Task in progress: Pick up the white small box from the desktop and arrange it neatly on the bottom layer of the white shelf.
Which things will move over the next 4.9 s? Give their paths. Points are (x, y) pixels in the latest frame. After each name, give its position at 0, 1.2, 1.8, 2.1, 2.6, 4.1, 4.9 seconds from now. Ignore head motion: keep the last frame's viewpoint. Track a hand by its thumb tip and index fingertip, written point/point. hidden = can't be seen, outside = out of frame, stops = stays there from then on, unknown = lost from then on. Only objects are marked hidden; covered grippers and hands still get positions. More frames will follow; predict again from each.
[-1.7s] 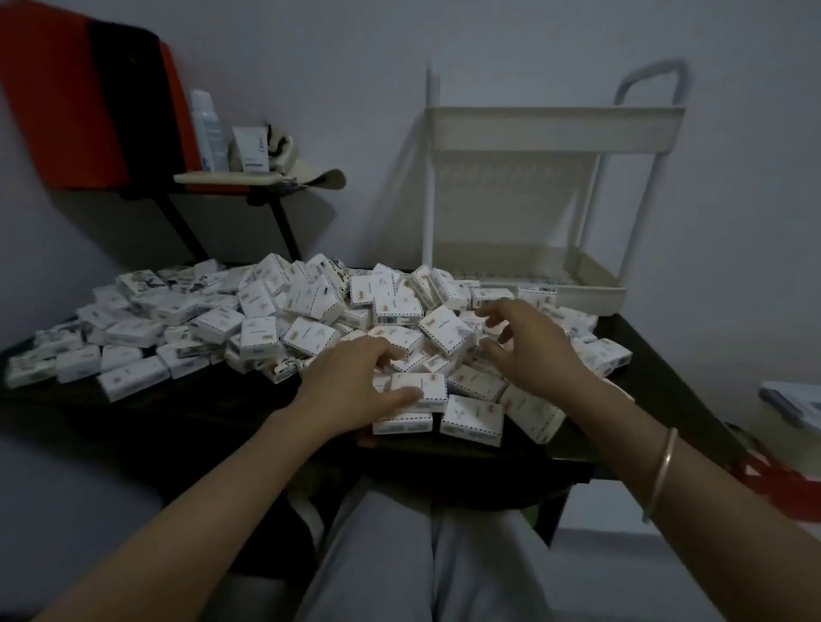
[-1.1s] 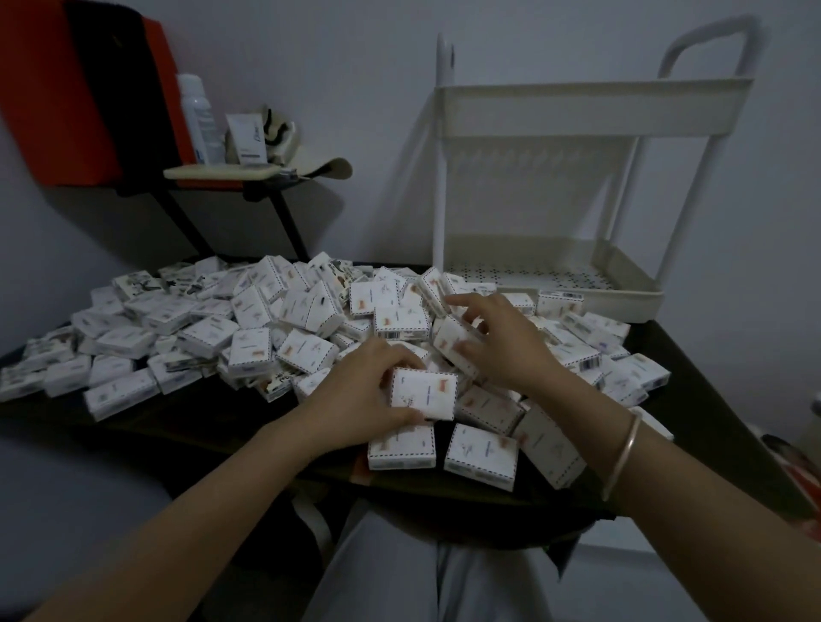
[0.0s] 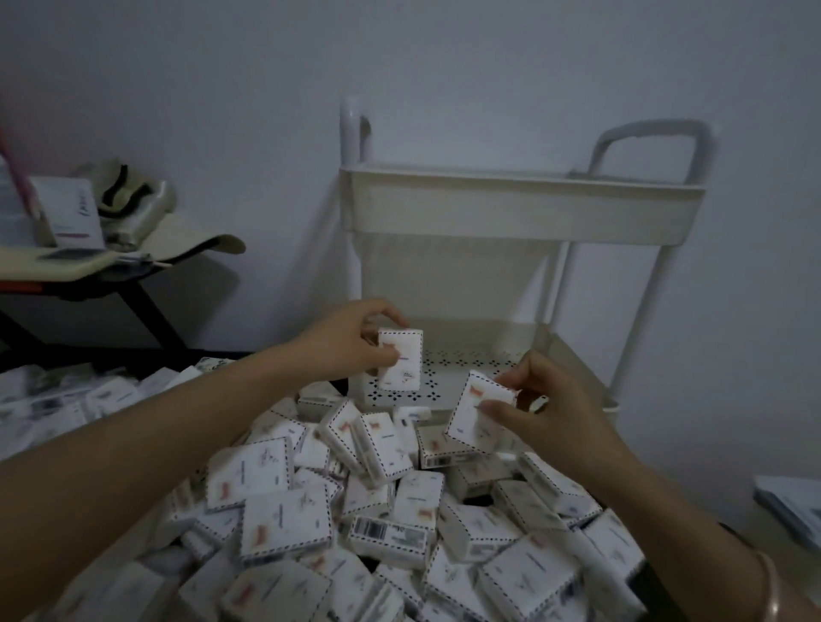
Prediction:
small white box: (400, 360) (385, 402) stops
small white box: (481, 412) (422, 364) (385, 384) stops
small white box: (343, 433) (343, 433) (343, 433) (343, 433) (344, 433) (418, 346) hidden
small white box: (382, 446) (382, 446) (382, 446) (382, 446) (381, 457) (480, 400) (452, 370)
left hand: (400, 354)/(409, 329) (374, 381)/(396, 383) (347, 371)/(369, 379) (347, 384)/(366, 385) (352, 446)/(367, 404) (416, 338)/(409, 325) (391, 351)/(399, 353)
right hand: (480, 403)/(505, 394) (424, 360)/(430, 340) (386, 379)/(385, 371) (391, 375)/(386, 372) (382, 448)/(368, 393) (460, 386)/(476, 387) (462, 373)/(458, 343)

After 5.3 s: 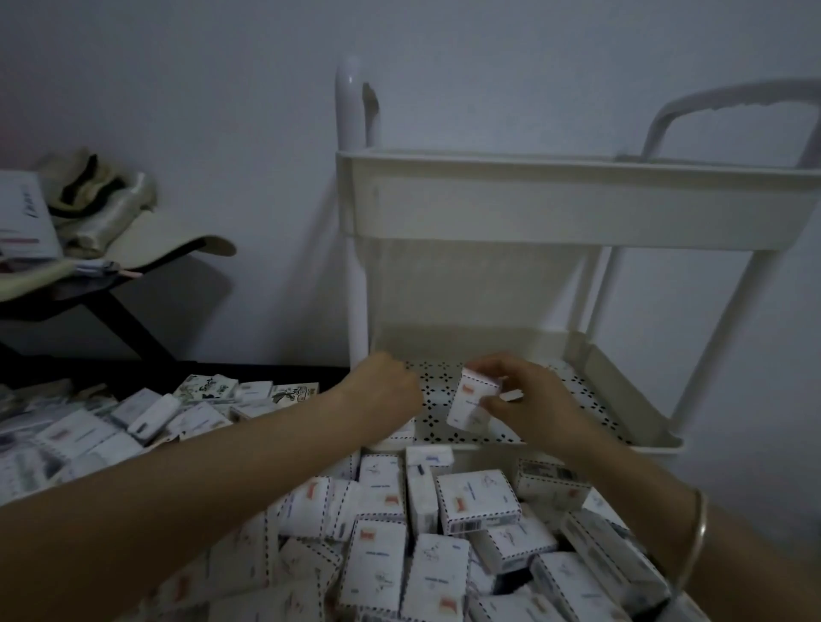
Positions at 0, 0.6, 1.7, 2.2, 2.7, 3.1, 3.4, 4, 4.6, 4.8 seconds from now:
small white box: (473, 400) (393, 383) (390, 389) stops
small white box: (422, 498) (422, 498) (422, 498) (421, 498) (414, 442) (417, 432) (403, 440) (342, 412) (422, 356) (436, 332)
small white box: (477, 500) (477, 500) (465, 500) (504, 481) (497, 501) (470, 493) (460, 476) (425, 350) (397, 371) (388, 378)
left hand: (391, 383)/(386, 400) (367, 448)/(387, 458) (376, 474)/(428, 459) (410, 496)/(436, 478) (380, 458)/(383, 442) (384, 431)/(390, 416) (401, 465)/(394, 408) (344, 421)/(350, 378) (426, 365)/(431, 327) (412, 311)/(449, 276)
right hand: (481, 396)/(467, 365) (395, 380)/(387, 366) (467, 480)/(459, 452) (490, 479)/(506, 456) (481, 473)/(482, 442) (451, 463)/(454, 443) (441, 448)/(444, 427) (420, 357)/(425, 339) (411, 374)/(406, 366) (421, 392)/(435, 357)

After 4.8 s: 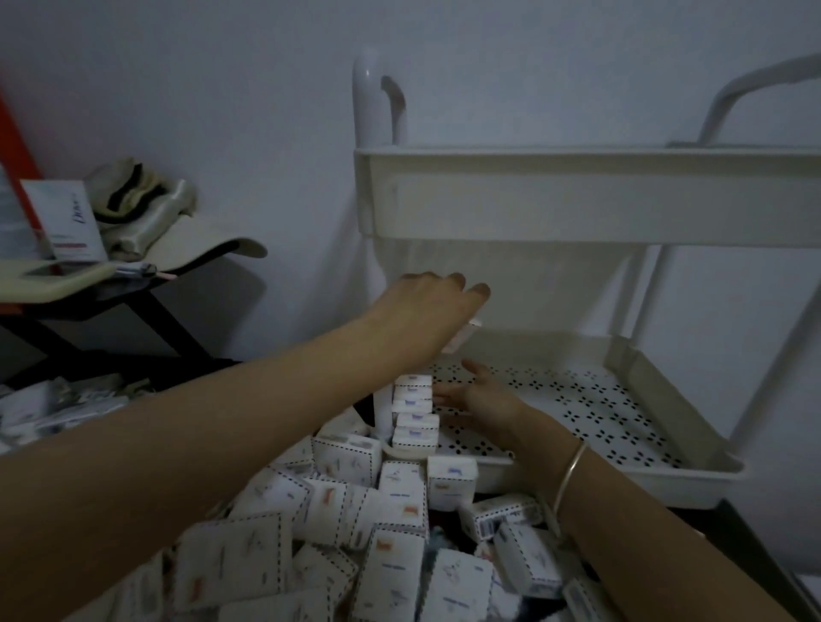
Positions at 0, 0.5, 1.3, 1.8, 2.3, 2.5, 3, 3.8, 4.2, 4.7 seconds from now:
small white box: (462, 336) hidden hidden (415, 372) stops
small white box: (452, 481) (452, 481) (452, 481) (455, 489) (412, 470) (392, 470) (406, 445) (458, 328) hidden hidden
small white box: (500, 516) (500, 516) (500, 516) (501, 518) (484, 507) (495, 498) (529, 468) (539, 391) (525, 375) (474, 343)
left hand: (437, 314)/(476, 277) (416, 342)/(419, 341) (473, 422)/(462, 426) (463, 486)/(468, 451) (416, 473)/(425, 449) (416, 480)/(412, 452) (415, 448)/(424, 407) (451, 314)/(460, 281) (434, 327)/(445, 322) (429, 381)/(430, 379)
right hand: (447, 397)/(463, 361) (452, 402)/(463, 364) (532, 412)/(510, 405) (526, 502)/(496, 475) (510, 501)/(489, 468) (544, 483)/(505, 458) (522, 470)/(524, 433) (534, 399)/(547, 361) (530, 379)/(543, 361) (470, 340)/(485, 321)

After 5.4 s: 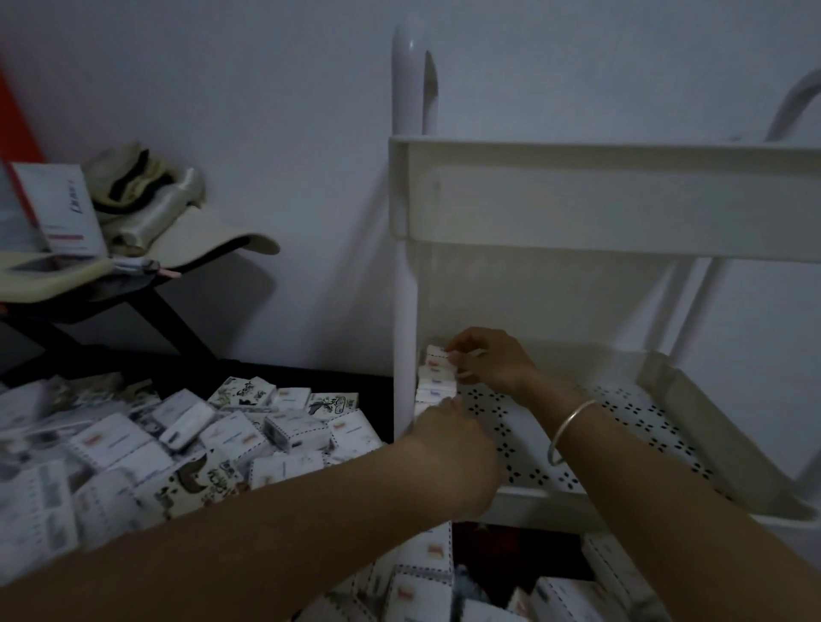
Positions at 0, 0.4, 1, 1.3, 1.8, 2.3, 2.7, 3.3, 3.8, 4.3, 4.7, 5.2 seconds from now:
small white box: (580, 603) (580, 603) (588, 615) (589, 599) (547, 556) (524, 436) (490, 404) (457, 372) (438, 354) (442, 358) stops
small white box: outside outside outside outside outside (624, 516) (548, 404) (514, 369) (478, 340) (442, 349) stops
left hand: (492, 463)/(481, 416) (509, 485)/(513, 458) outside/(591, 574) (587, 621)/(603, 562) (543, 567)/(572, 517) (525, 436)/(527, 397) (477, 319)/(479, 276) (443, 338)/(448, 344) (462, 395)/(440, 348) (473, 427)/(449, 354) (520, 472)/(528, 434) outside/(501, 601)
right hand: (452, 354)/(450, 354) (485, 361)/(470, 337) (681, 555)/(635, 534) outside outside/(620, 590) (608, 523)/(601, 464) (549, 392)/(566, 381) (515, 362)/(527, 350) (480, 336)/(495, 326) (464, 357)/(459, 338) (512, 377)/(493, 360) outside/(555, 616)

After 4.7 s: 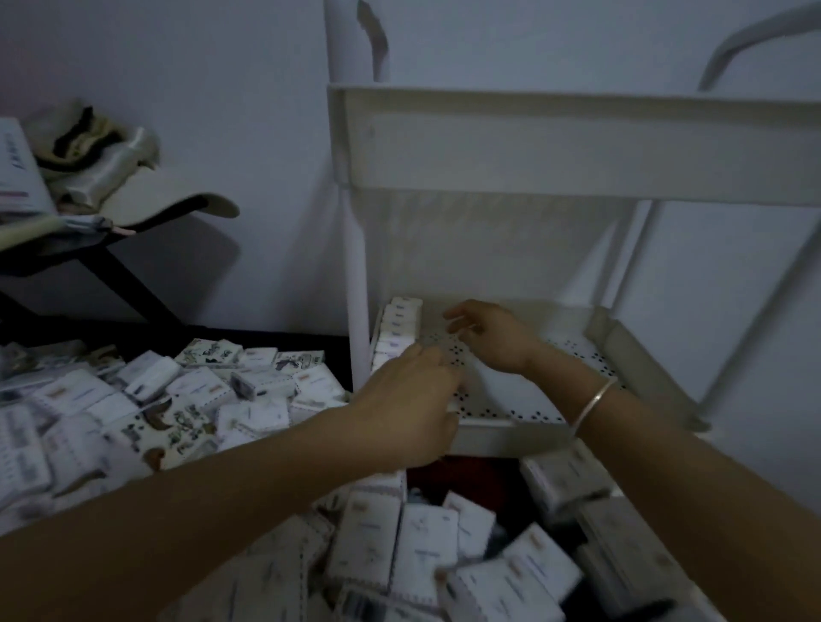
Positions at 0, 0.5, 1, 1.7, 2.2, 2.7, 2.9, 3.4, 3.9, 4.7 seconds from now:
small white box: (425, 551) (425, 551) (432, 547) (442, 468) (470, 329) (453, 300) (439, 302) (426, 304) (406, 299) (405, 301)
small white box: (499, 594) (499, 594) (499, 583) (533, 478) (511, 393) (475, 369) (465, 363) (446, 350) (445, 352) (451, 399)
left hand: (464, 404)/(474, 374) (441, 559)/(447, 511) (445, 558)/(461, 499) (437, 445)/(450, 406) (461, 345)/(451, 329) (438, 331)/(411, 291) (433, 393)/(414, 346) (423, 374)/(410, 333) (437, 352)/(419, 288) (459, 293)/(462, 290)
right hand: (465, 329)/(449, 315) (515, 534)/(484, 510) (504, 598)/(499, 547) (527, 455)/(521, 441) (489, 321)/(482, 351) (460, 299)/(472, 302) (443, 299)/(457, 304) (438, 314)/(437, 307) (426, 314)/(413, 316) (458, 411)/(450, 385)

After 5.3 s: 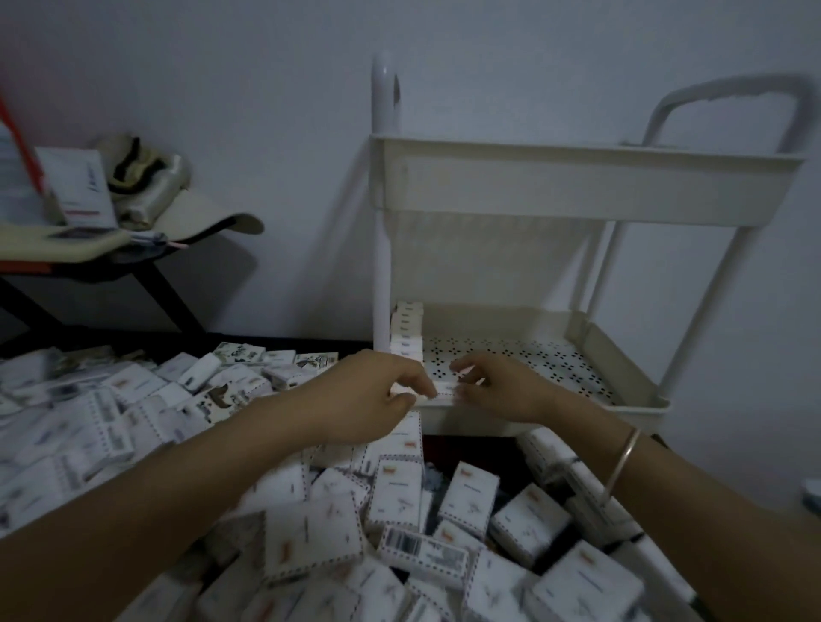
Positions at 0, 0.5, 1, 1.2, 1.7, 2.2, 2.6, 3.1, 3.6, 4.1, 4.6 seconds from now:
small white box: (500, 590) (500, 590) (516, 571) (526, 529) (446, 434) (427, 398) (458, 332) (447, 366) stops
small white box: (585, 587) (585, 587) (590, 565) (618, 502) (516, 392) (457, 371) (448, 377) stops
small white box: (546, 451) (546, 451) (546, 451) (546, 451) (546, 451) (546, 451) (546, 451) (546, 451) (546, 451) (565, 453) (564, 455)
small white box: (600, 500) (600, 500) (600, 500) (600, 500) (600, 500) (600, 500) (600, 500) (600, 500) (600, 500) (603, 491) (611, 470)
left hand: (417, 390)/(442, 391) outside/(535, 552) (515, 602)/(528, 523) (521, 549)/(542, 490) (444, 431)/(449, 396) (427, 385)/(416, 364) (446, 327)/(455, 307) (426, 362)/(438, 353) (474, 360)/(492, 357) (556, 434)/(541, 441) (567, 469)/(559, 410)
right hand: (454, 384)/(451, 366) (540, 444)/(514, 439) (587, 611)/(557, 500) (599, 522)/(595, 454) (516, 388)/(525, 332) (457, 372)/(445, 355) (465, 374)/(455, 364) (487, 375)/(474, 349) (597, 398)/(568, 387) (619, 471)/(621, 460) (599, 490)/(619, 452)

